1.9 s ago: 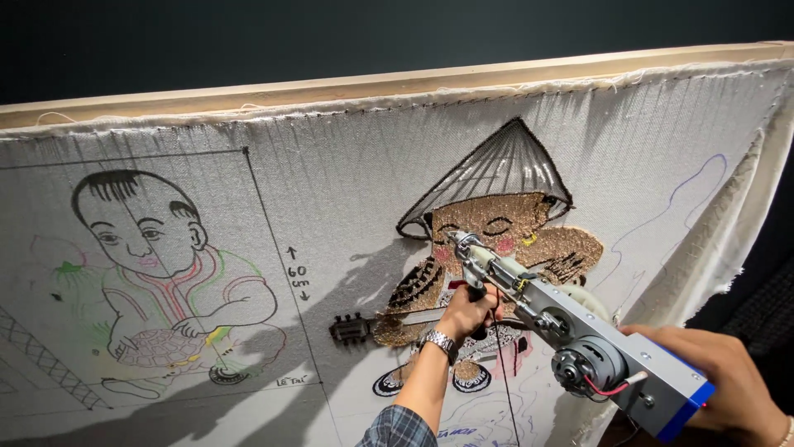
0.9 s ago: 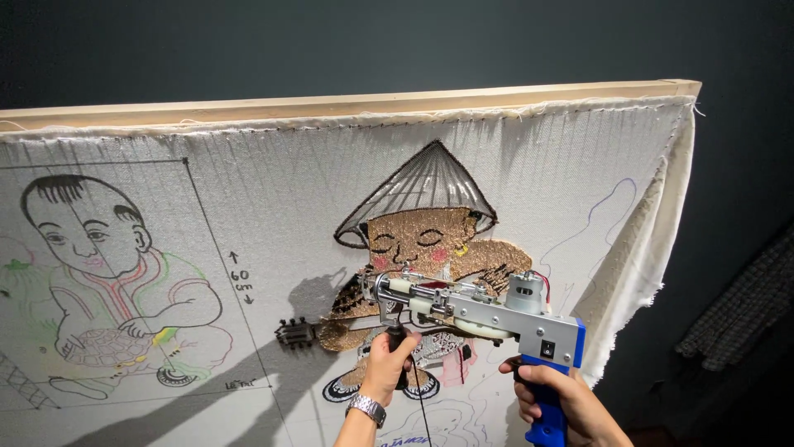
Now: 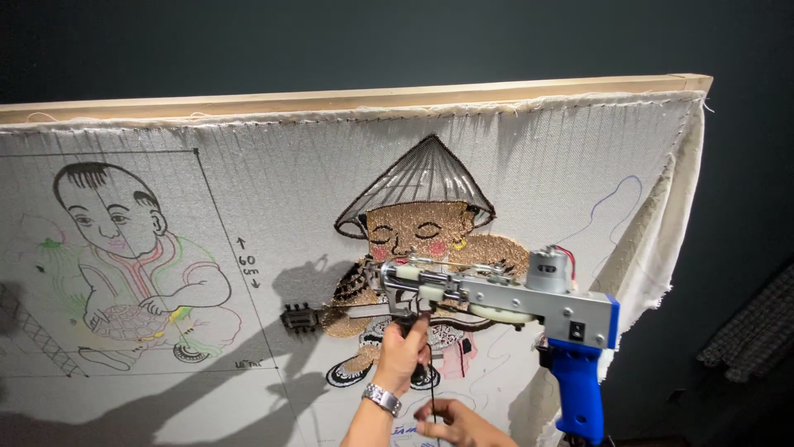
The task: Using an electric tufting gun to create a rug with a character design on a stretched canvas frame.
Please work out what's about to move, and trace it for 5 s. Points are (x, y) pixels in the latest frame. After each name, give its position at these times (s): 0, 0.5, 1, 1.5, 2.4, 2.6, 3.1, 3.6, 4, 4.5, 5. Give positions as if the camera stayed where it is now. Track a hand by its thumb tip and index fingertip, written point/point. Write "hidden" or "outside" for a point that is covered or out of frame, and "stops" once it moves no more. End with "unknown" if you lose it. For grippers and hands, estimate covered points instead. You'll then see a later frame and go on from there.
blue and silver tufting gun: (521, 304) (239, 289) (311, 297) (365, 308) (373, 345) (376, 349) (384, 356) (389, 363) (393, 367) stops
black yarn strand: (433, 397) (326, 400) (550, 249) hidden hidden hidden hidden hidden hidden hidden hidden
left hand: (424, 318)/(419, 334) (191, 340)/(187, 359) (266, 345)/(267, 361) (315, 342)/(313, 354) (320, 370)/(320, 361) (321, 373)/(320, 362) (328, 373)/(327, 365) (332, 383)/(332, 377) (339, 386)/(337, 380) stops
right hand: (431, 431)/(425, 414) (614, 414)/(589, 419) (551, 178)/(527, 165) (491, 222)/(504, 222) (455, 223)/(461, 213) (450, 225)/(458, 212) (455, 222)/(463, 211) (460, 209)/(465, 204) (463, 210)/(469, 208) (481, 204)/(485, 204) (465, 208)/(471, 206)

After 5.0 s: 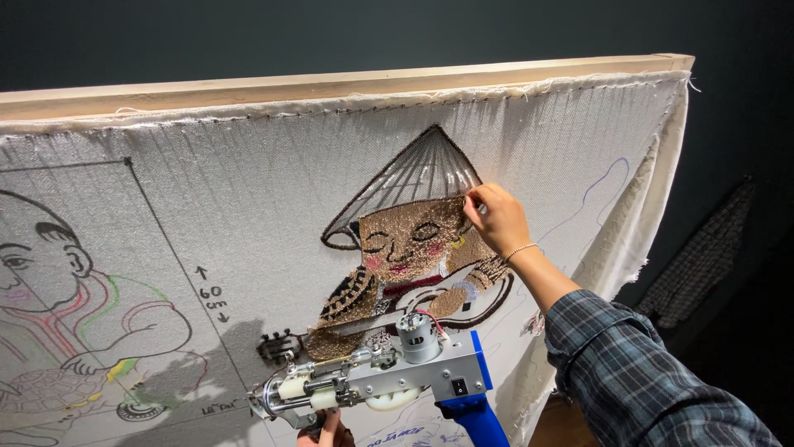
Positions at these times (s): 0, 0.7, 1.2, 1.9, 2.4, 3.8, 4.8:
left hand: (337, 412)/(333, 402) (341, 408)/(336, 395) (343, 406)/(340, 400) (345, 406)/(344, 401) (346, 405)/(343, 397) (350, 402)/(349, 397) (349, 409)/(345, 402)
right hand: (466, 201)/(470, 197) (470, 200)/(472, 194) (466, 197)/(473, 195) (466, 198)/(469, 194) (475, 197)/(484, 194) (486, 196)/(490, 195) (461, 200)/(465, 195)

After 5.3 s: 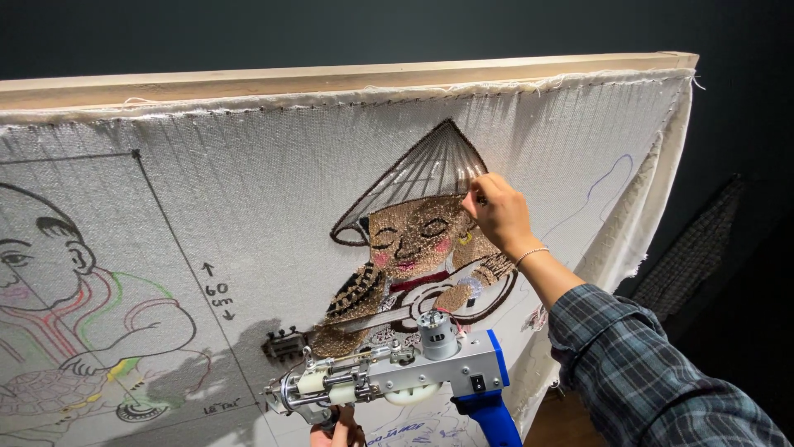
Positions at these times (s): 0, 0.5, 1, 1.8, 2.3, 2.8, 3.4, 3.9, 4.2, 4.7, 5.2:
left hand: (351, 407)/(348, 403) (354, 408)/(350, 403) (354, 409)/(349, 407) (355, 408)/(353, 413) (357, 406)/(353, 419) (357, 407)/(354, 414) (359, 409)/(354, 414) (358, 408)/(356, 413) (358, 408)/(354, 406) (358, 404)/(353, 395) (352, 403)/(349, 413)
right hand: (465, 195)/(474, 194) (465, 196)/(467, 189) (471, 192)/(477, 188) (460, 189)/(467, 189) (457, 195)/(461, 189) (459, 187)/(465, 190) (454, 193)/(459, 190) (461, 188)/(472, 190) (477, 187)/(480, 189) (486, 219)/(481, 216) (481, 251)/(470, 252)

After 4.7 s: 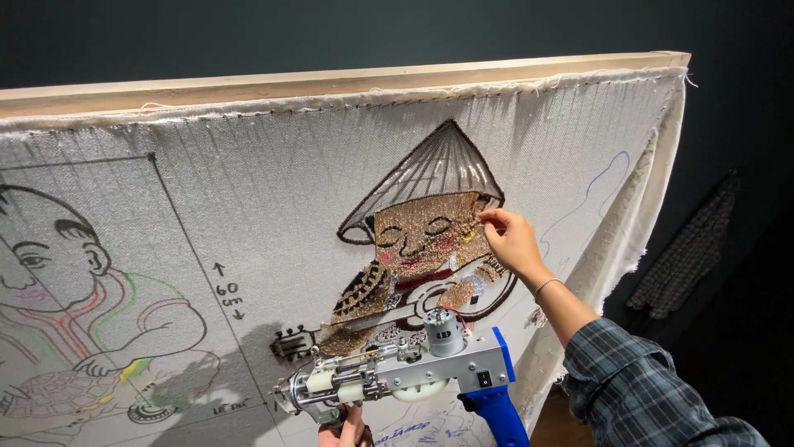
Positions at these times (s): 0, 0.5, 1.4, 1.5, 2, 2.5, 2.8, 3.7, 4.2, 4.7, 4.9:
blue and silver tufting gun: (422, 371) (414, 373) (506, 315) (511, 316) (516, 319) (492, 303) (485, 298) (478, 298) (452, 291) (443, 297) (441, 295)
black yarn strand: hidden hidden (414, 422) (418, 420) (419, 416) (391, 403) (386, 402) (383, 400) (381, 405) (395, 376) (394, 371)
left hand: (360, 407)/(355, 398) (353, 407)/(350, 416) (415, 337)/(416, 346) (420, 333)/(424, 332) (420, 313)/(422, 312) (405, 292)/(401, 302) (401, 287)/(397, 295) (399, 285)/(397, 294) (379, 271)/(372, 281) (367, 268)/(348, 290) (366, 266)/(350, 287)
right hand: (485, 221)/(480, 218) (481, 253)/(470, 254) (544, 357)/(527, 369) (550, 359)/(535, 371) (542, 374)/(517, 377) (495, 374)/(473, 362) (486, 369)/(465, 356) (476, 366)/(457, 352) (433, 348)/(422, 339) (424, 350)/(415, 352) (421, 348)/(414, 350)

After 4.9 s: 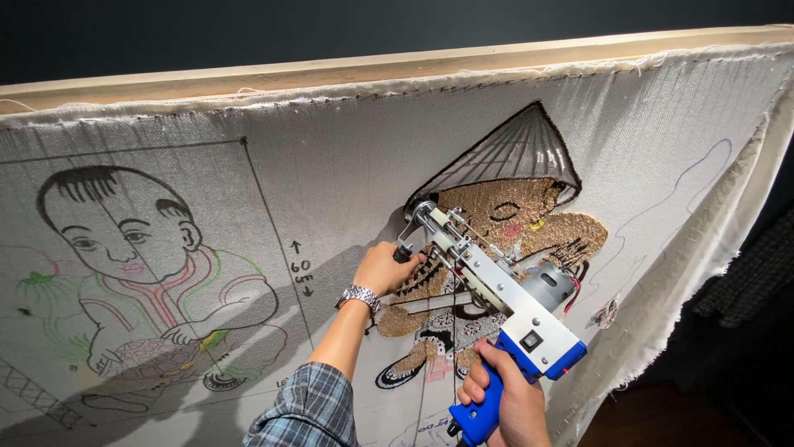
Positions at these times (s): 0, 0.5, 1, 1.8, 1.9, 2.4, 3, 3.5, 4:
blue and silver tufting gun: (506, 292) (506, 288) (510, 288) (513, 286) (514, 286) (518, 286) (525, 283) stops
black yarn strand: (454, 366) (453, 348) (462, 335) (453, 352) hidden hidden hidden hidden hidden
left hand: (425, 257)/(407, 277) (426, 255)/(411, 275) (428, 255)/(410, 273) (430, 252)/(414, 271) (431, 251)/(412, 269) (435, 250)/(416, 264) (434, 250)/(414, 266) (436, 249)/(414, 264) (436, 246)/(414, 258)
right hand: (486, 346)/(477, 347) (488, 344)/(478, 343) (492, 346)/(484, 345) (496, 344)/(484, 341) (497, 344)/(485, 342) (501, 345)/(489, 342) (507, 342)/(493, 341) stops

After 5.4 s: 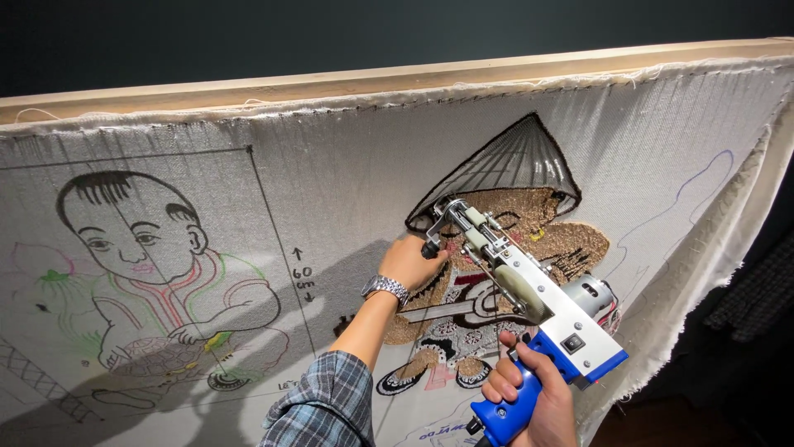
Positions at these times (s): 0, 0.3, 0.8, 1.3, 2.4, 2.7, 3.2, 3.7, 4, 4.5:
blue and silver tufting gun: (538, 288) (555, 291) (605, 322) (631, 326) (647, 326) stops
black yarn strand: hidden (504, 371) (546, 391) (549, 394) (568, 390) (558, 390) (561, 386) stops
left hand: (447, 254)/(426, 264) (462, 271)/(451, 280) (522, 299)/(517, 289) (542, 299)/(534, 300) (417, 225)/(427, 232) (430, 228)/(433, 232) (433, 217)/(422, 219) (438, 215)/(431, 215) (452, 205)/(444, 207) (450, 206)/(443, 205)
right hand: (525, 345)/(505, 338) (555, 365)/(526, 346) (613, 401)/(579, 375) (647, 408)/(609, 376) (667, 405)/(631, 374) stops

